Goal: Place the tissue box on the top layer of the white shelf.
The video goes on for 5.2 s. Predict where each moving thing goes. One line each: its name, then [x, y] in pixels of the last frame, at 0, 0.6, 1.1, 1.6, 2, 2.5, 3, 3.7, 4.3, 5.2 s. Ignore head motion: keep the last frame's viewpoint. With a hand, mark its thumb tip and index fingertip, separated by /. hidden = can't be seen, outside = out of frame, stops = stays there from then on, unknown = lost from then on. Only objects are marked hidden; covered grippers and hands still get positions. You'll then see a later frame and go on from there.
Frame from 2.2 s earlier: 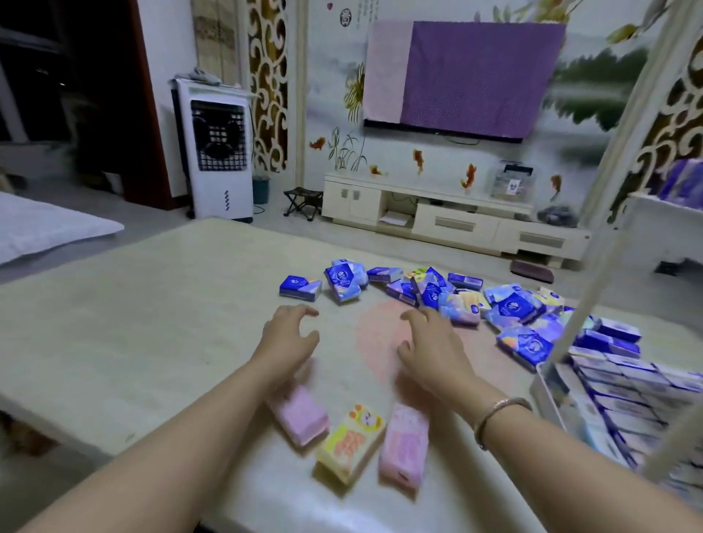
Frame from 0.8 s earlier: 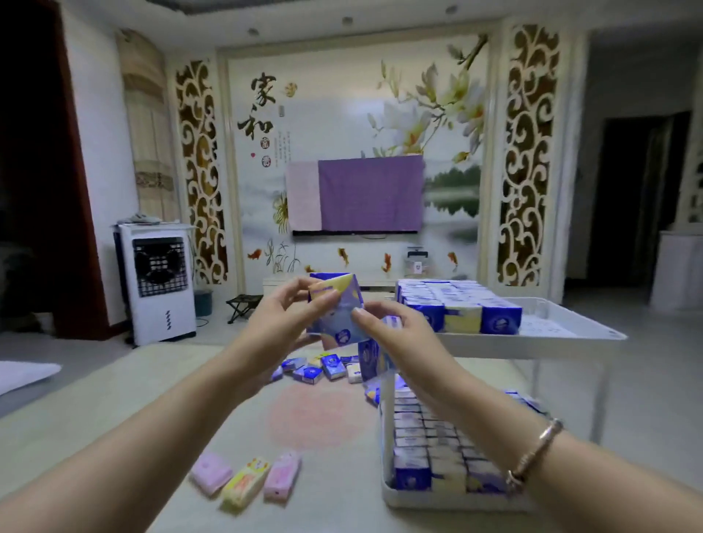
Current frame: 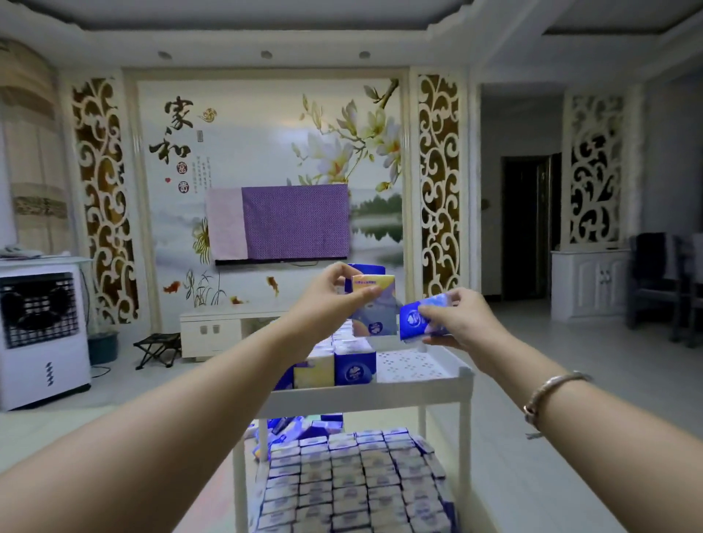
blue and yellow tissue packs: [372, 302] [364, 302] [372, 309] [379, 338] [377, 332] hidden hidden hidden hidden [345, 340]
dark blue tissue pack: [424, 318] [370, 333] [363, 321] [363, 321] [363, 321] hidden hidden hidden hidden hidden
light blue tissue pack: hidden hidden hidden hidden hidden hidden [127, 438] [127, 438] [122, 450] [224, 335]
pair of blue tissue packs: hidden hidden hidden hidden hidden hidden [179, 437] [179, 437] [161, 486] [243, 352]
left hand: [379, 281]/[366, 280] [365, 284]/[356, 288] [373, 289]/[357, 282] [355, 327]/[358, 335] [349, 318]/[357, 324] [213, 326]/[244, 314] [14, 499]/[55, 470] [157, 443]/[150, 419] [134, 452]/[121, 447] [251, 326]/[234, 321]
right hand: [417, 310]/[431, 302] [372, 330]/[378, 317] [369, 307]/[371, 287] [378, 350]/[381, 324] [388, 352]/[394, 316] [271, 321]/[254, 291] [125, 465]/[129, 446] [180, 435]/[201, 403] [161, 499]/[177, 469] [240, 349]/[247, 297]

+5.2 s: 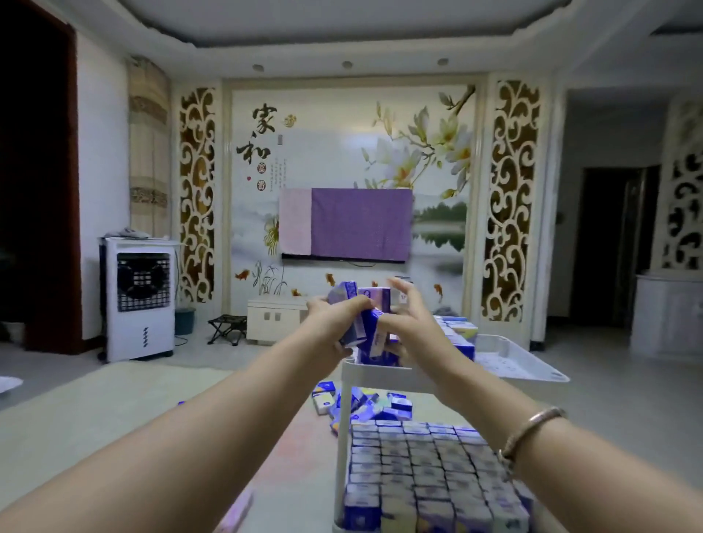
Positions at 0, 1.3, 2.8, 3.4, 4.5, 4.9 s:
pink tissue pack: [154, 511] [154, 511] [154, 511] [154, 511] [255, 397] [296, 351]
yellow tissue pack: [197, 512] [197, 512] [197, 512] [197, 512] [220, 429] [317, 303]
pink tissue pack: [234, 512] [234, 512] [234, 512] [234, 512] [259, 389] [365, 289]
light blue tissue pack: [348, 313] [468, 323] [467, 330] hidden hidden hidden
pair of blue tissue packs: [377, 326] [494, 343] [475, 352] hidden hidden hidden
left hand: [375, 308]/[353, 303] [475, 326]/[472, 322] [434, 305]/[453, 303] [170, 435]/[199, 419] [241, 418]/[224, 448] [324, 307]/[315, 323]
right hand: [375, 323]/[378, 283] [488, 352]/[489, 329] [490, 343]/[486, 317] [276, 422]/[262, 404] [259, 397]/[251, 374] [366, 275]/[379, 273]

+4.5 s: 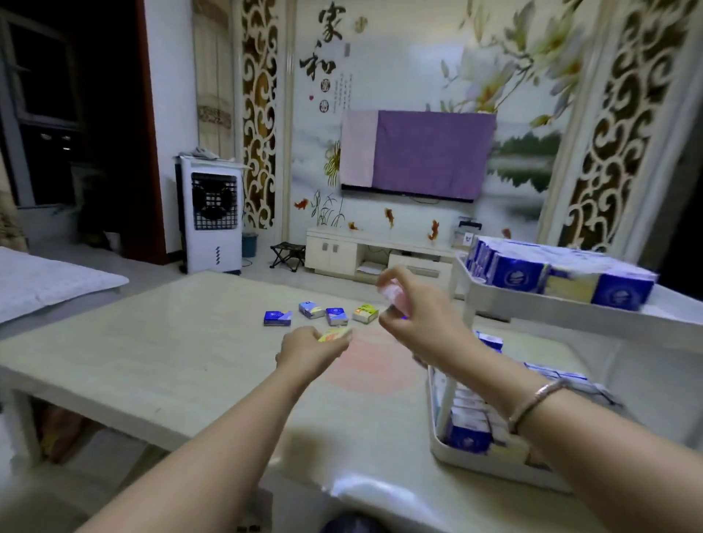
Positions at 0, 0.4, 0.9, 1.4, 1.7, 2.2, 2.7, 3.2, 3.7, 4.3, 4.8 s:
pink tissue pack: [385, 302] [433, 260] [441, 257] [447, 255] [447, 240] [429, 249] [455, 247] [483, 269] hidden hidden [484, 262]
yellow tissue pack: [335, 335] [460, 210] [452, 230] [466, 235] [489, 222] [474, 231] [469, 260] [475, 250] stops
pink tissue pack: [397, 298] [526, 197] [468, 261] [470, 251] stops
left hand: [356, 328]/[337, 354] [460, 219]/[446, 237] [451, 234]/[448, 247] [481, 213]/[476, 239] [440, 242]/[455, 227] [429, 247]/[416, 237] [448, 255]/[447, 220] [488, 259]/[497, 237] [517, 232]/[500, 221] [516, 233]/[499, 227] [345, 278]/[360, 269]
right hand: [387, 308]/[377, 284] [517, 183]/[531, 184] [463, 241]/[474, 227] [470, 209]/[462, 221] [480, 202]/[479, 197] [464, 210]/[466, 208] [465, 258]/[457, 235] [505, 245]/[499, 263] [598, 211]/[580, 223] [637, 245]/[641, 260] [411, 270]/[399, 248]

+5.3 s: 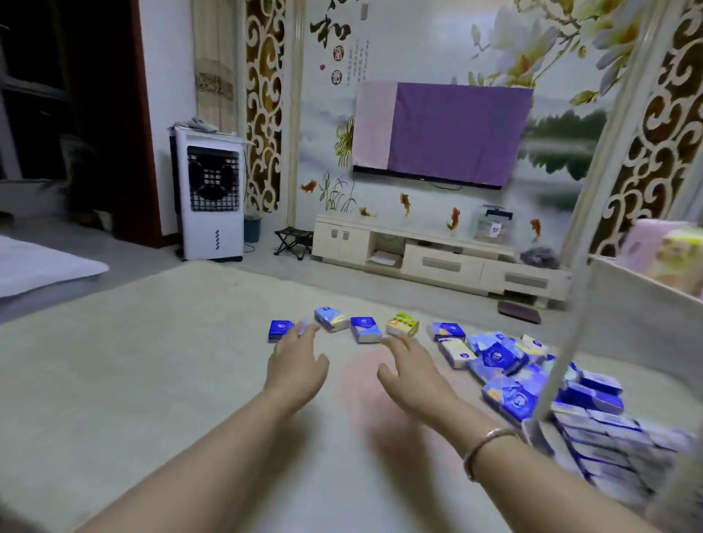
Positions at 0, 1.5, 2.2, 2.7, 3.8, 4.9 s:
blue tissue pack: [285, 330] [379, 420] outside hidden outside outside
blue and orange tissue packs: [366, 329] [417, 460] outside outside outside outside
left hand: [320, 354]/[315, 322] [399, 420]/[390, 404] outside unknown
right hand: [380, 362]/[381, 334] [431, 488]/[416, 450] unknown

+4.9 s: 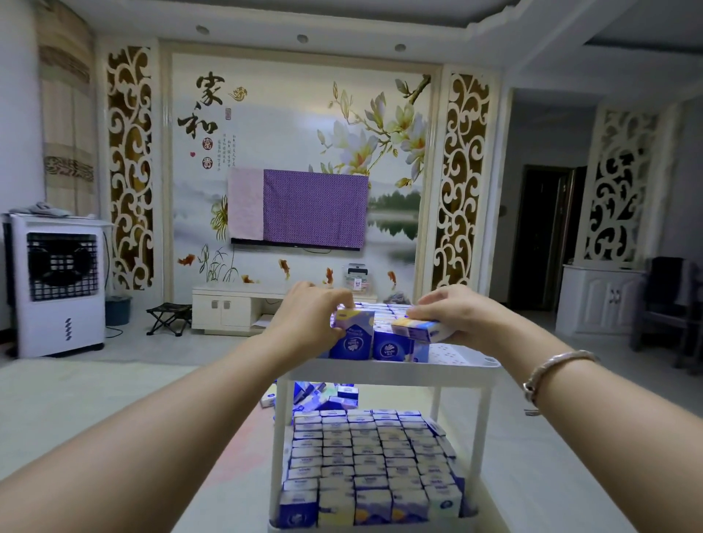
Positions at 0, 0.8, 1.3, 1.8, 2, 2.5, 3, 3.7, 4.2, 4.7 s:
white two-tier shelf: [379, 423] [379, 423] [379, 423] [379, 423] [379, 423] [379, 423] [370, 417] [177, 418] [153, 418] [153, 418]
blue and orange tissue packs: [411, 334] [397, 331] [398, 338] [397, 343] [159, 336] stops
left hand: [350, 321]/[354, 299] [361, 339]/[377, 318] [363, 345]/[376, 319] [372, 348]/[380, 319] [373, 347]/[377, 317] [337, 480]/[361, 456] [228, 506]/[250, 489] [17, 509]/[39, 483] [315, 430]/[321, 422] [345, 417]/[315, 418]
right hand: [403, 314]/[409, 317] [407, 328]/[386, 306] [397, 332]/[384, 319] [415, 351]/[413, 359] [406, 352]/[404, 360] [477, 437]/[499, 419] [436, 483]/[473, 463] [230, 475]/[268, 439] [365, 433]/[358, 407] [348, 411]/[353, 389]

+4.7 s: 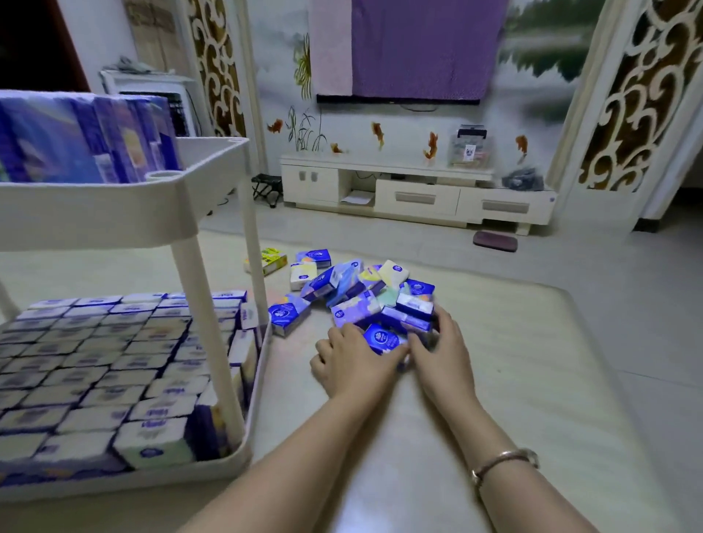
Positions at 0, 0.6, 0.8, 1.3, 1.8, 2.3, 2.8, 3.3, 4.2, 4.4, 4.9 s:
bunch of three blue tissue packs: [397, 327] [403, 338] [403, 343] [383, 320] [407, 268] outside [177, 104] [163, 128] [173, 136] stops
left hand: [406, 342]/[359, 332] [392, 356]/[390, 313] [387, 364]/[395, 317] [396, 314]/[366, 300] [422, 298]/[396, 229] [217, 2]/outside [91, 87]/[124, 116] [139, 117]/[133, 134] [128, 142]/[124, 131] [148, 113]/[150, 65] [359, 266]/[366, 261]
right hand: [412, 333]/[427, 299] [416, 333]/[425, 320] [419, 343]/[418, 324] [382, 346]/[406, 325] [412, 277]/[419, 264] [205, 22]/[280, 32] [166, 124]/[211, 100] [157, 141]/[197, 123] [255, 186]/[258, 120] [277, 181]/[277, 119] [438, 302]/[441, 264]

